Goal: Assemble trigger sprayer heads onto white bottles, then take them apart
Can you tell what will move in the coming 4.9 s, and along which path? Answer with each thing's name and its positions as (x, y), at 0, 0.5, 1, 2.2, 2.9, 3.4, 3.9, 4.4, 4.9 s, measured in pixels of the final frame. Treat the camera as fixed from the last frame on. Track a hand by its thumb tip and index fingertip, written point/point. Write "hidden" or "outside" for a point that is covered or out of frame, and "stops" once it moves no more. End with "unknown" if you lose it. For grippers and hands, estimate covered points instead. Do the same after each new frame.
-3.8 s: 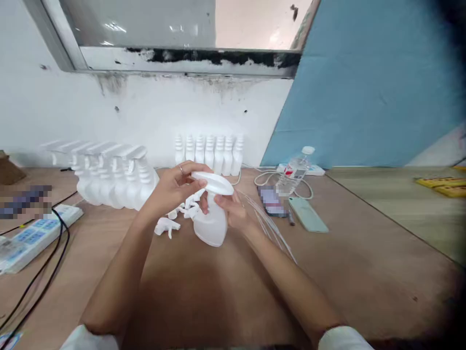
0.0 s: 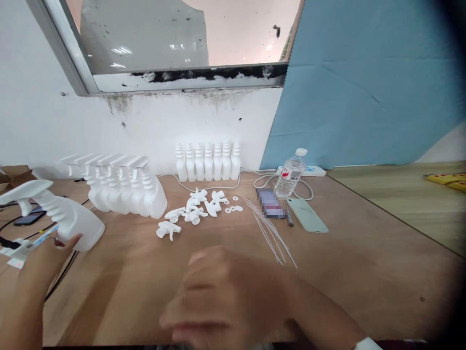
white spray bottle with trigger head: (71, 218) (81, 206) stops
white trigger sprayer head: (194, 216) (194, 216) (194, 216) (194, 216) (210, 228) stops
small white ring gasket: (228, 210) (228, 210) (228, 210) (228, 210) (228, 210) (209, 223) hidden hidden hidden
left hand: (90, 232)/(73, 250) (91, 216)/(79, 226) (152, 229)/(153, 226) (216, 239)/(218, 240) (211, 232)/(212, 223) (213, 231)/(214, 220) (213, 230)/(211, 225) (212, 231)/(213, 230) (212, 231)/(210, 221)

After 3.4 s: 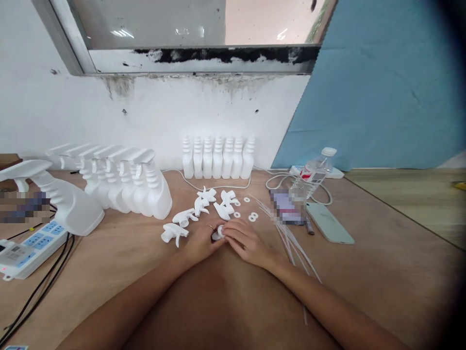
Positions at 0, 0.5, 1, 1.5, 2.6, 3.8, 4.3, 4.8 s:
white trigger sprayer head: (219, 232) (220, 234) (222, 235) (220, 233) (228, 235) (226, 235) stops
thin translucent dip tube: hidden hidden hidden hidden (296, 250) (275, 226) (251, 220) (237, 206)
left hand: (226, 239)/(227, 226) (226, 238)/(223, 231) (225, 239)/(226, 238) (225, 239)/(221, 227) (226, 241)/(224, 228) (226, 241)/(228, 227) (226, 240)/(228, 227) (226, 241)/(226, 223)
right hand: (229, 238)/(221, 235) (232, 237)/(223, 233) (230, 237)/(223, 236) (230, 238)/(222, 230) (277, 235)/(284, 238) (236, 223)/(230, 226) (235, 227)/(229, 228) (228, 225)/(226, 232)

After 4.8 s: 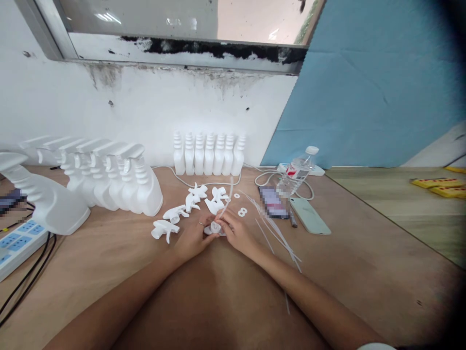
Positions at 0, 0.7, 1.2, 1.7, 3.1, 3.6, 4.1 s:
white trigger sprayer head: (214, 229) (215, 228) (213, 226) (245, 204) (292, 174) hidden hidden
white plastic bottle: (238, 157) (238, 157) (238, 157) (238, 157) (218, 186) (203, 187) (205, 188)
thin translucent dip tube: (228, 201) (214, 198) (176, 292) (205, 261) (301, 249) hidden hidden
left hand: (217, 235)/(216, 218) (216, 232)/(213, 219) (211, 230)/(205, 222) unknown
right hand: (219, 220)/(217, 226) (224, 218)/(218, 215) (228, 218)/(230, 232) (248, 208)/(241, 204) (298, 174)/(281, 175) unknown

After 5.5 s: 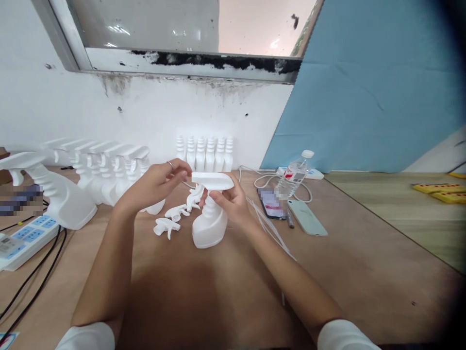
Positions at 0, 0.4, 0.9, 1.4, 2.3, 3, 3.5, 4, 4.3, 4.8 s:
white trigger sprayer head: (213, 182) (211, 183) (212, 184) (211, 185) (212, 186) (222, 180) (214, 188) (216, 192) (216, 192) (223, 192)
white plastic bottle: (210, 226) (208, 226) (208, 226) (207, 226) (207, 227) (211, 238) (209, 229) (211, 233) stops
left hand: (190, 174)/(193, 178) (209, 181)/(208, 177) (210, 184)/(207, 181) (209, 185)/(206, 182) (209, 186)/(206, 184) (196, 179)/(199, 168) (207, 181)/(207, 182) (209, 186)/(213, 186) (207, 186)/(211, 181) unknown
right hand: (211, 192)/(214, 179) (213, 198)/(207, 193) (207, 198)/(206, 182) (205, 199)/(206, 181) (202, 200)/(204, 193) (214, 194)/(212, 194) (213, 203)/(204, 198) (210, 206)/(205, 204) (203, 211)/(200, 204) (206, 214)/(206, 209)

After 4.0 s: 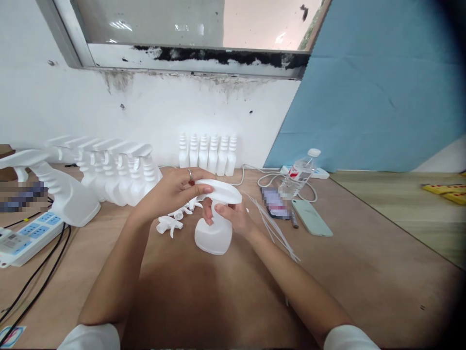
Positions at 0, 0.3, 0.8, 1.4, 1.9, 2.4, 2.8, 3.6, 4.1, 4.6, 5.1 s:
white trigger sprayer head: (221, 192) (220, 191) (226, 192) (222, 197) (133, 177) (52, 159) (42, 158) stops
white plastic bottle: (214, 232) (213, 234) (217, 234) (216, 239) (150, 223) (86, 207) (80, 205) (89, 201) stops
white trigger sprayer head: (169, 225) (169, 225) (169, 225) (169, 225) (169, 225) (169, 225) (169, 225) (169, 225) (169, 225) (218, 237) (222, 230)
small white ring gasket: hidden hidden hidden hidden hidden (242, 214) (242, 214) (242, 214) (242, 214) (248, 214) (229, 224)
right hand: (214, 205)/(208, 203) (206, 210)/(203, 204) (209, 214)/(210, 209) (212, 224)/(208, 231) (216, 210)/(203, 184) (276, 182)/(261, 174) (286, 178)/(271, 173) (279, 180)/(265, 180) (247, 213)/(239, 207) (247, 213)/(244, 216) (231, 228)/(225, 227)

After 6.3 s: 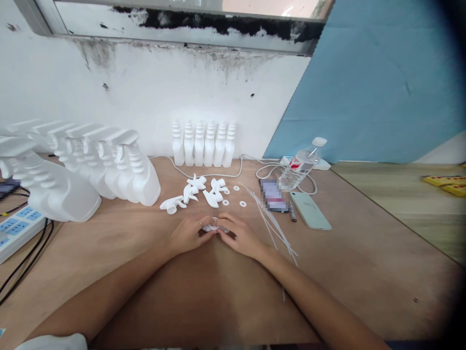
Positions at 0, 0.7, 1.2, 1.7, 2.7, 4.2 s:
thin translucent dip tube: (283, 293) (283, 293) (283, 293) (283, 293) (261, 205) (266, 216)
right hand: (221, 230)/(212, 226) (221, 230)/(213, 227) (221, 234)/(207, 220) (236, 217)/(226, 211) (264, 201)/(272, 199) (240, 215)/(232, 215)

